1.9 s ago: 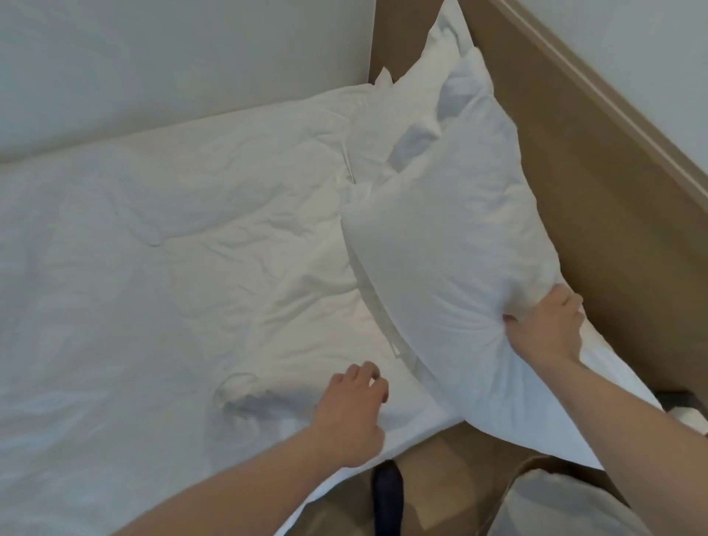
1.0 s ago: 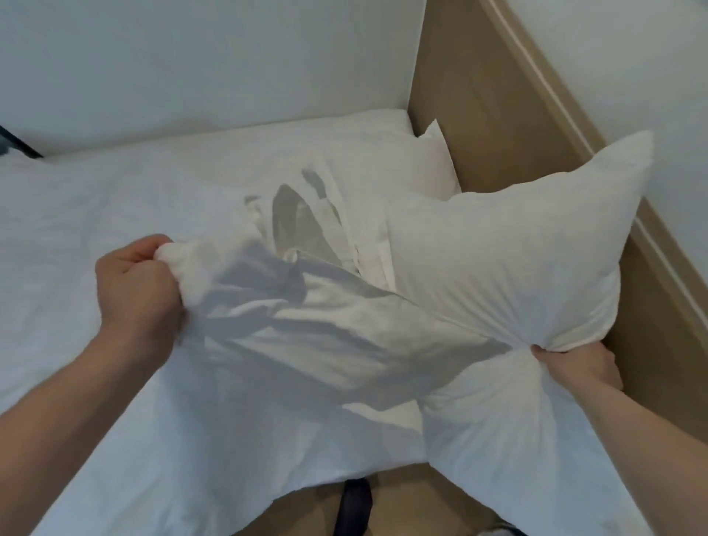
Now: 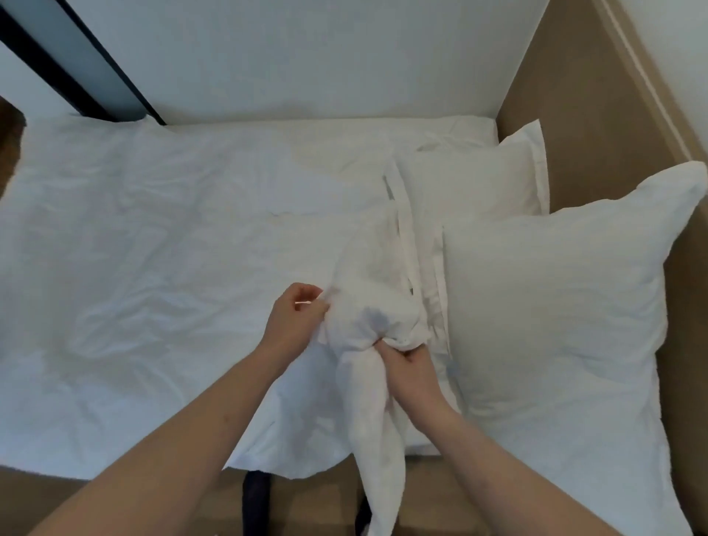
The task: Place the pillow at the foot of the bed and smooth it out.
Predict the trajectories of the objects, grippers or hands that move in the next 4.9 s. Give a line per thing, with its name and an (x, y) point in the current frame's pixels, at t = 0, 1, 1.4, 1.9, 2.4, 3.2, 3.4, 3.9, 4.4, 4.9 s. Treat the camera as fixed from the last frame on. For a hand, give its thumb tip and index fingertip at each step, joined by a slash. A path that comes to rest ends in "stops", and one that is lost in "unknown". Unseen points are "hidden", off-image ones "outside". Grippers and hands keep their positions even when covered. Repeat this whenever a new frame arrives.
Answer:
white duvet: (210, 276) (147, 269) (156, 268) (137, 277) (137, 270) (160, 267) (176, 264) (213, 238) (219, 241) (219, 241)
left hand: (325, 298)/(325, 299) (162, 252)/(172, 261) (204, 271)/(207, 280) (109, 477)/(117, 413) (16, 328)/(19, 352) outside/(23, 473) (15, 374)/(28, 375) outside (5, 294)/(12, 281) outside
right hand: (370, 335)/(377, 313) (212, 382)/(234, 314) (208, 361)/(211, 375) (149, 303)/(126, 307) (13, 353)/(65, 295) (54, 297)/(42, 304) (89, 307)/(75, 317) (82, 188)/(88, 188) (72, 271)/(95, 246) (63, 282)/(86, 255)

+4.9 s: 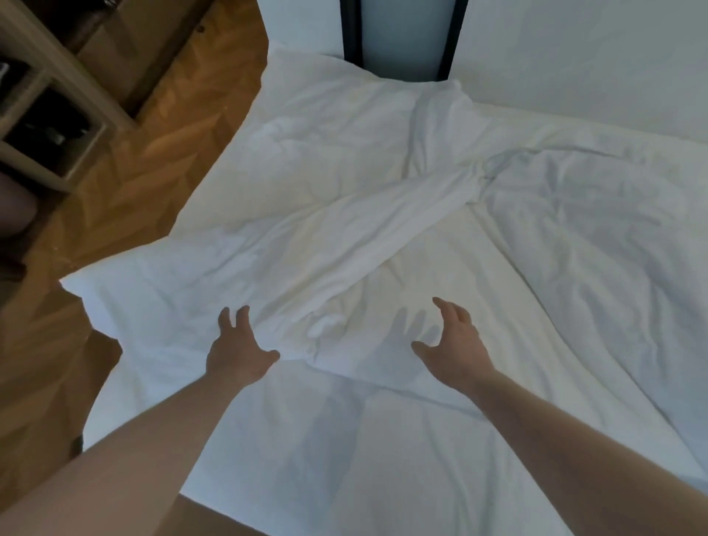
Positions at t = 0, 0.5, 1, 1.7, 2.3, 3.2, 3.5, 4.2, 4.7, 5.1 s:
white duvet: (442, 265) (408, 244) (407, 236) (430, 230) (394, 187) (423, 217) (421, 229) (418, 250) (396, 222) (397, 203)
left hand: (280, 352)/(244, 308) (310, 247)/(307, 246) (314, 239)/(287, 234) (321, 218)/(300, 228) (274, 36)/(260, 28) (288, 243)/(242, 247) (266, 257)/(228, 305) (253, 331)/(229, 347) (271, 150)/(257, 146) (293, 181)/(283, 161)
right hand: (415, 342)/(438, 298) (407, 264)/(432, 227) (382, 248)/(413, 234) (403, 178)/(419, 197) (425, 31)/(427, 35) (376, 248)/(404, 229) (382, 334)/(390, 299) (413, 350)/(407, 356) (418, 184)/(434, 155) (413, 183)/(434, 165)

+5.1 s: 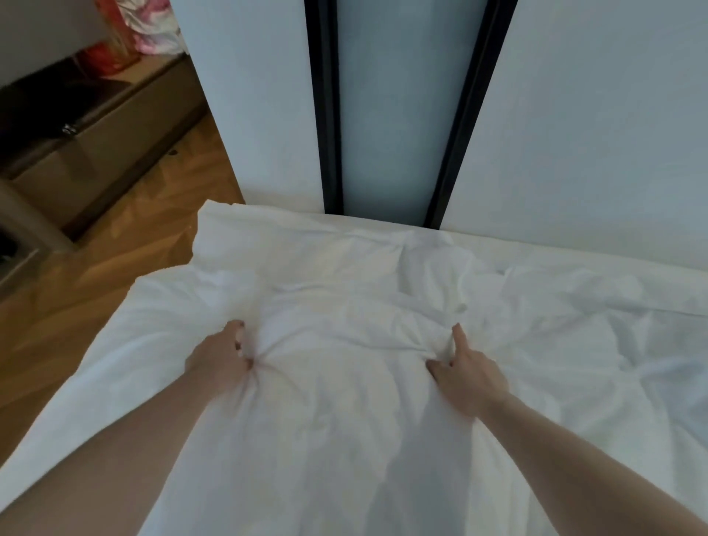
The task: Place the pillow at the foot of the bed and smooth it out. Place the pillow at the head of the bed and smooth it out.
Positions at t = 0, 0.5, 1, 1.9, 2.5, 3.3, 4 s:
white duvet: (409, 387) (389, 338) (396, 334) (438, 326) (620, 404) outside outside
left hand: (254, 357)/(242, 324) (210, 243)/(211, 245) (303, 299)/(278, 276) (306, 296)/(285, 272) (504, 334)/(486, 287) outside outside
right hand: (431, 360)/(454, 328) (475, 241)/(480, 240) (400, 314)/(430, 285) (398, 313)/(420, 287) (620, 384)/(636, 326) outside outside

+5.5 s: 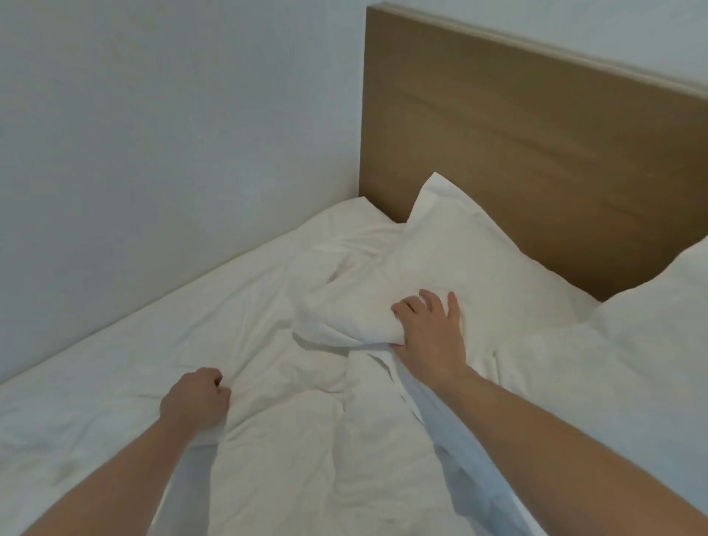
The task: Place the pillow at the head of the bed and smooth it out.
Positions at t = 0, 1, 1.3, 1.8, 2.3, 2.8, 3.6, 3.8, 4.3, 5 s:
white duvet: (254, 420) outside outside outside outside (192, 512) (325, 393) outside stops
white pillow: (470, 309) (524, 335) (491, 358) (491, 358) (514, 314) (499, 280) (624, 298) (579, 290) (397, 355) hidden
left hand: (229, 390)/(216, 395) outside outside outside outside/(208, 450) (221, 439)/(225, 446) (341, 198)/(318, 142) (320, 379)/(302, 328) outside outside
right hand: (393, 348)/(397, 315) (430, 374)/(426, 337) outside (298, 389)/(283, 385) (443, 381)/(459, 321) (376, 319)/(361, 293) (555, 259)/(557, 257) (475, 284)/(451, 273) outside outside

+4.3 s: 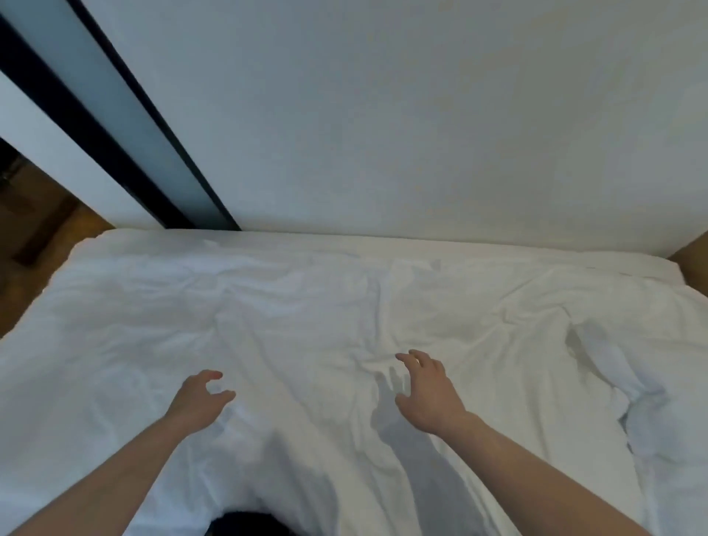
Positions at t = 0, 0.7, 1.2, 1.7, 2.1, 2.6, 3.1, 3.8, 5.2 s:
white duvet: (343, 387) (343, 387) (227, 311) (230, 307) (219, 312) (214, 311) (155, 321) (171, 295) (158, 313)
left hand: (235, 395)/(221, 379) (171, 335)/(151, 319) (185, 318)/(163, 307) (189, 317)/(167, 309) (185, 316)/(165, 305) (187, 316)/(169, 305) (111, 292)/(94, 275) (125, 287)/(108, 273) (107, 326)/(100, 305)
right hand: (401, 391)/(400, 353) (259, 335)/(269, 299) (254, 323)/(274, 297) (264, 326)/(282, 303) (265, 323)/(280, 300) (260, 317)/(275, 296) (145, 292)/(154, 265) (179, 285)/(192, 263) (181, 284)/(193, 264)

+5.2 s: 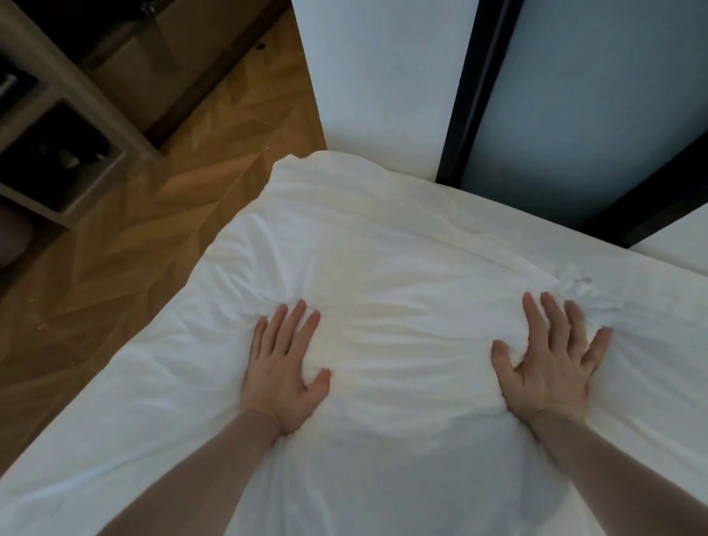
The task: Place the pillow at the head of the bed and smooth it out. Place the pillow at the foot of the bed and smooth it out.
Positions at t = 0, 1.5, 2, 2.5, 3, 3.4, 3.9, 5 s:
white duvet: (420, 376) hidden hidden hidden outside hidden outside outside

